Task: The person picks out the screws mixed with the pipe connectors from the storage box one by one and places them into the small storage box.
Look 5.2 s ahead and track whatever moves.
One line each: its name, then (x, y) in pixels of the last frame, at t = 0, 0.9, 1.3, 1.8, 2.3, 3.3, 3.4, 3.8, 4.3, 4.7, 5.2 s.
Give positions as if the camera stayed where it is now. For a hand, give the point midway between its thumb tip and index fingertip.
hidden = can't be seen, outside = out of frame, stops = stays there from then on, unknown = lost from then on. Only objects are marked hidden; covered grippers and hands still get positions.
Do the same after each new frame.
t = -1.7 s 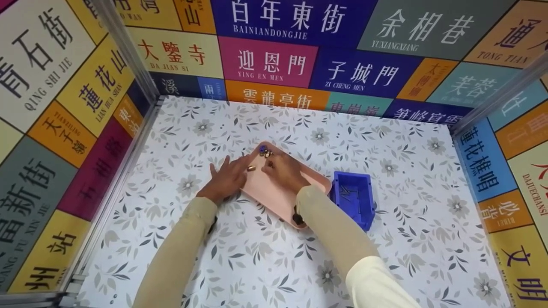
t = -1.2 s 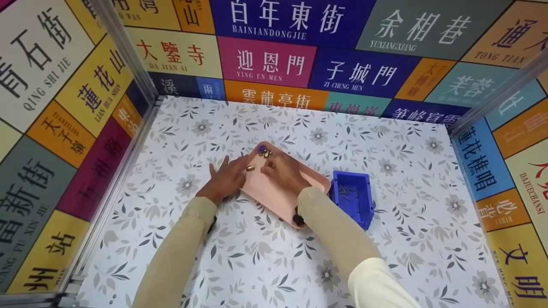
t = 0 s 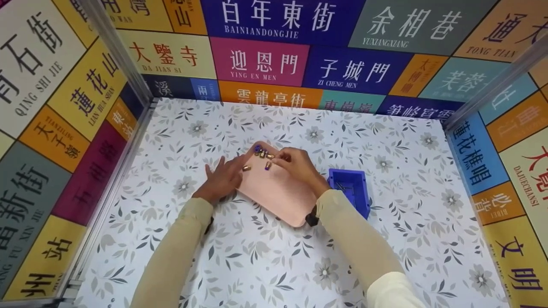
small dark screw: (273, 157) (310, 158) (330, 163) (344, 172) (344, 175) hidden hidden hidden hidden hidden hidden
right hand: (279, 156) (318, 156) (338, 160) (352, 168) (354, 171) (328, 162) (321, 160) (297, 153) (276, 150) (272, 149) (275, 153)

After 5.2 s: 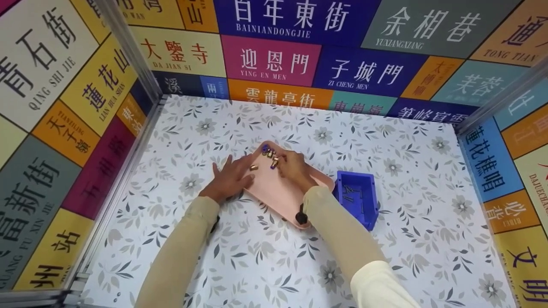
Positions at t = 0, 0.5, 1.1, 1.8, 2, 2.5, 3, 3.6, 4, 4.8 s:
small dark screw: hidden hidden hidden hidden hidden (274, 159) (277, 157) (293, 153) (309, 153) (341, 162)
right hand: (283, 153) (283, 151) (282, 156) (281, 157) (281, 157) (282, 158) (285, 155) (300, 151) (316, 152) (348, 161)

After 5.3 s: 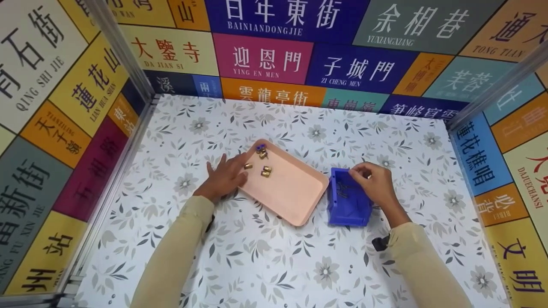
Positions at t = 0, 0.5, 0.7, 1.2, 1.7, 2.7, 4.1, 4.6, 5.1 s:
right hand: (355, 167) (357, 170) (357, 170) (357, 171) (357, 171) (317, 155) (271, 151) (268, 148) (274, 156)

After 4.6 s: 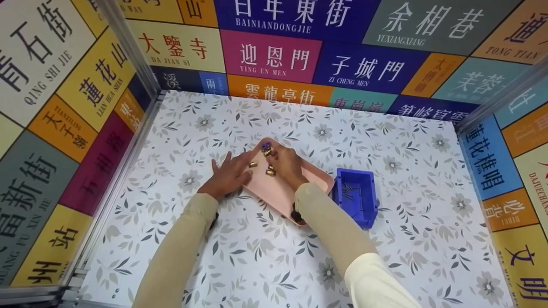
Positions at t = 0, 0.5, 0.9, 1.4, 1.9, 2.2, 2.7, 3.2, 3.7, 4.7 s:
small dark screw: hidden hidden hidden (279, 153) (298, 149) (325, 152) (357, 173) (357, 181) (357, 182) (356, 189)
right hand: (274, 147) (280, 155) (281, 156) (289, 151) (308, 148) (334, 152) (366, 172) (368, 182) stops

